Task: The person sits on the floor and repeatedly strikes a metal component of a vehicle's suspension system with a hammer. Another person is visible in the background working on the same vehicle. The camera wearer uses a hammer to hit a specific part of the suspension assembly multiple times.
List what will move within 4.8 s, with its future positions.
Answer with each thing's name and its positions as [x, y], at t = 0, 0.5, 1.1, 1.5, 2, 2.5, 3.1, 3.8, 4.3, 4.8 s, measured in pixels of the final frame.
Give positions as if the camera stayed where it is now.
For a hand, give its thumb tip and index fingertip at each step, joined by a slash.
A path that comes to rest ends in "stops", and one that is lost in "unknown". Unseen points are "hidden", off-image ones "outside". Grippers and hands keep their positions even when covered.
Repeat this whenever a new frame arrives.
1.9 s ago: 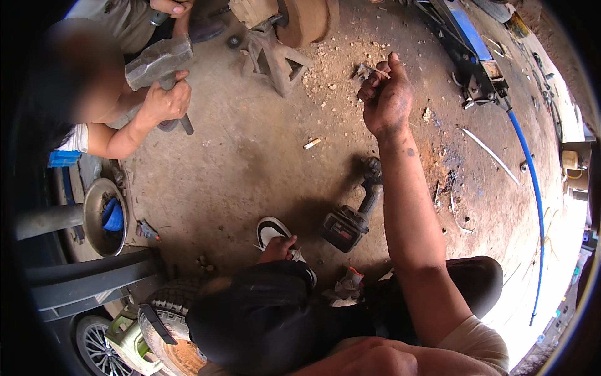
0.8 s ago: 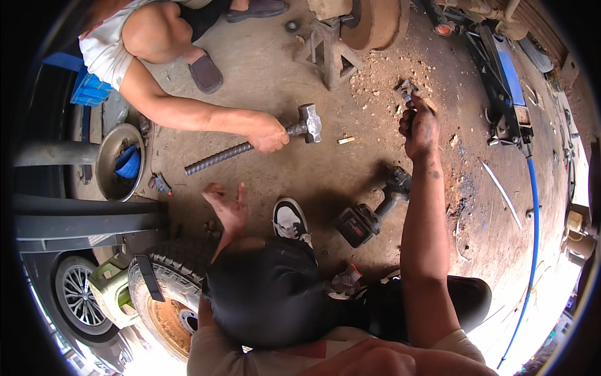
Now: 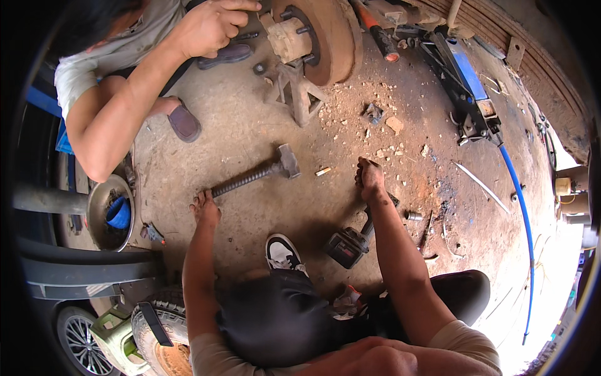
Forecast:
sledgehammer with ribbed steel handle: [254, 175] [257, 180] [278, 193] [315, 209] [462, 172] [491, 175] [484, 177] [488, 176] [488, 174] [464, 149]
left hand: [215, 209]/[208, 193] [222, 215]/[215, 201] [258, 246]/[257, 240] [271, 255]/[266, 245] [406, 207]/[398, 195] [435, 216]/[428, 214] [440, 223]/[428, 222] [439, 220]/[426, 221] [442, 214]/[429, 211] [423, 205]/[408, 207]
right hand: [360, 159]/[361, 166] [352, 160]/[353, 169] [292, 193]/[293, 204] [318, 187]/[313, 190] [519, 159]/[503, 169] [548, 154]/[536, 169] [546, 153]/[537, 169] [544, 150]/[537, 166] [546, 156]/[539, 173] [524, 132]/[520, 145]

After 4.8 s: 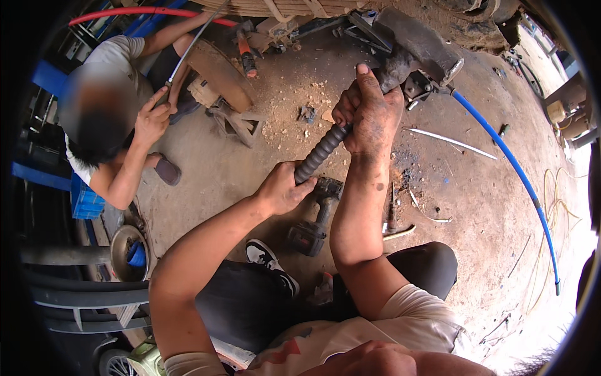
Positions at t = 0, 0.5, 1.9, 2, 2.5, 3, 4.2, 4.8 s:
sledgehammer with ribbed steel handle: [357, 115] [355, 108] [407, 135] [333, 109] [382, 120] [392, 134] [376, 129] [365, 126]
left hand: [316, 181]/[301, 186] [314, 175]/[301, 179] [323, 151]/[318, 145] [295, 172]/[288, 179] [303, 154]/[296, 152] [314, 165]/[312, 160] [318, 188]/[309, 186] [318, 186]/[304, 188]
right hand: [362, 67]/[366, 83] [356, 60]/[360, 78] [464, 109]/[449, 129] [335, 56]/[338, 65] [411, 79]/[409, 100] [435, 97]/[432, 114] [396, 80]/[395, 86] [372, 77]/[374, 89]

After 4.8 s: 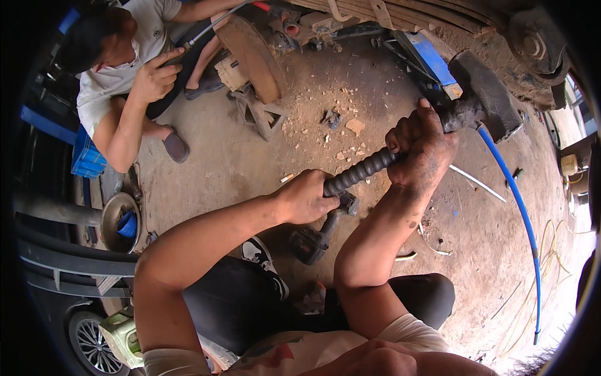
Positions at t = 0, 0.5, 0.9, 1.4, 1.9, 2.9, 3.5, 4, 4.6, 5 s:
sledgehammer with ribbed steel handle: [404, 150] [370, 169] [382, 171] [378, 170] [378, 171] [382, 166] [398, 155] [397, 160] [393, 161] [396, 169]
hammer with orange and black handle: [290, 23] [290, 23] [284, 15] [286, 35] [293, 42] [299, 46] stops
left hand: [339, 200]/[323, 200] [340, 208]/[324, 205] [291, 42]/[292, 17] [289, 68]/[285, 67] [317, 75]/[304, 80] [341, 136]/[330, 124] [351, 210]/[339, 213] [349, 217]/[340, 218] [345, 223]/[336, 223] [344, 218]/[335, 221]
right hand: [424, 103]/[425, 115] [387, 107]/[389, 116] [405, 112]/[406, 121] [397, 116]/[398, 121] [395, 113]/[398, 122] [397, 109]/[403, 124] [416, 95]/[416, 102] [421, 104]/[415, 101] [413, 105]/[419, 123] [417, 110]/[421, 121]

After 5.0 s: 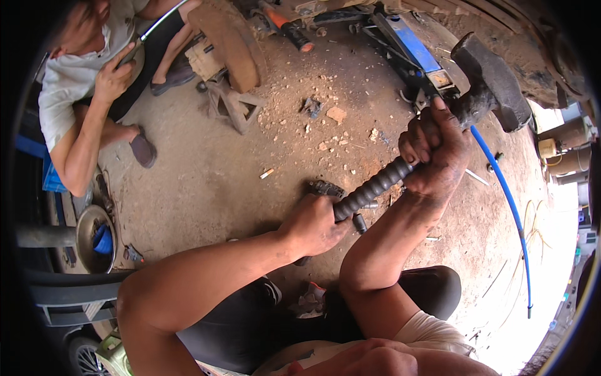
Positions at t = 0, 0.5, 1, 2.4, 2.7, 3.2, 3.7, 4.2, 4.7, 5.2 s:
sledgehammer with ribbed steel handle: [408, 164] [372, 121] [358, 108] [364, 113] [410, 141] [388, 142] [203, 176] [149, 172] [180, 183] [180, 183]
left hand: [346, 218]/[335, 222] [344, 194]/[325, 203] [305, 187]/[291, 191] [312, 185]/[297, 185] [331, 173]/[316, 169] [309, 196]/[297, 195] [178, 241]/[170, 245] [126, 227]/[122, 231] [164, 226]/[156, 217] [245, 240]/[247, 249]
right hand: [438, 103]/[441, 115] [415, 76]/[421, 92] [407, 62]/[410, 76] [411, 65]/[413, 78] [475, 125]/[469, 133] [428, 110]/[431, 128] [215, 133]/[210, 158] [202, 154]/[207, 171] [227, 166]/[231, 177] [242, 185]/[244, 196]

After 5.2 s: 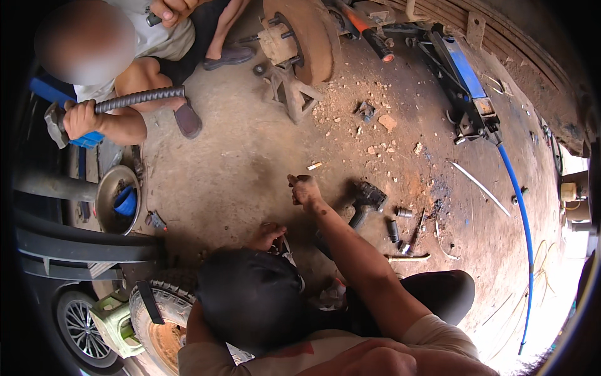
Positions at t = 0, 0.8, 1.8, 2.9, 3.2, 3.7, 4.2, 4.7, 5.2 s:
sledgehammer with ribbed steel handle: [117, 102] [117, 102] [117, 102] [117, 102] [117, 102] [117, 102] [117, 102] [222, 155] [232, 161]
left hand: [284, 228]/[283, 236] [290, 239]/[290, 247] [289, 243]/[285, 251] [299, 249]/[295, 256] [298, 249]/[295, 256] [296, 248]/[292, 256] [273, 232]/[269, 233] [213, 183]/[200, 168] [216, 199]/[210, 195]
right hand: [290, 174]/[291, 185] [369, 52]/[376, 57] [367, 56]/[373, 55] [376, 56]/[385, 52] [375, 58]/[384, 54] [372, 58]/[380, 54] [381, 62]/[386, 55] [377, 57]/[380, 53] [386, 52]/[400, 59]

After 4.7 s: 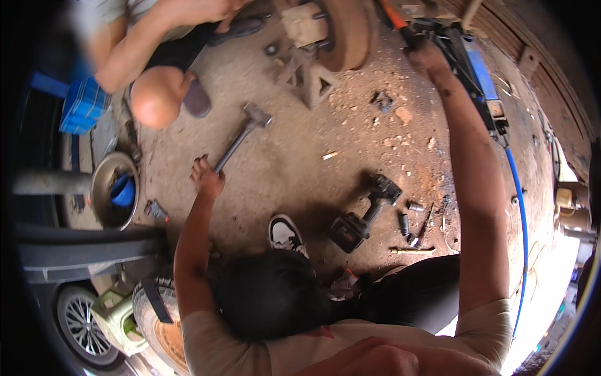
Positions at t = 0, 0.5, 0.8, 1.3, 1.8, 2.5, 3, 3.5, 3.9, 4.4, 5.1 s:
sledgehammer with ribbed steel handle: [235, 145] [241, 150] [248, 161] [382, 145] [396, 81] [404, 77] [401, 76] [411, 80] [402, 69] [395, 63] [425, 96]
hammer with orange and black handle: [396, 22] [412, 18] [416, 28] stops
left hand: [221, 173]/[207, 158] [224, 190]/[218, 185] [232, 207]/[226, 207] [326, 193]/[313, 185] [356, 132]/[339, 131] [346, 126]/[339, 130] [346, 122]/[341, 122] [355, 121]/[343, 113] [345, 117]/[336, 113] [339, 109]/[327, 107] [355, 137]/[350, 133]
right hand: [407, 51]/[408, 46] [421, 48]/[431, 56] [306, 164]/[305, 176] [391, 126]/[386, 140] [411, 59]/[411, 68] [415, 56]/[415, 62] [425, 59]/[424, 66] [432, 61]/[435, 78] [415, 51]/[418, 61] [412, 42]/[416, 55] [432, 77]/[434, 90]

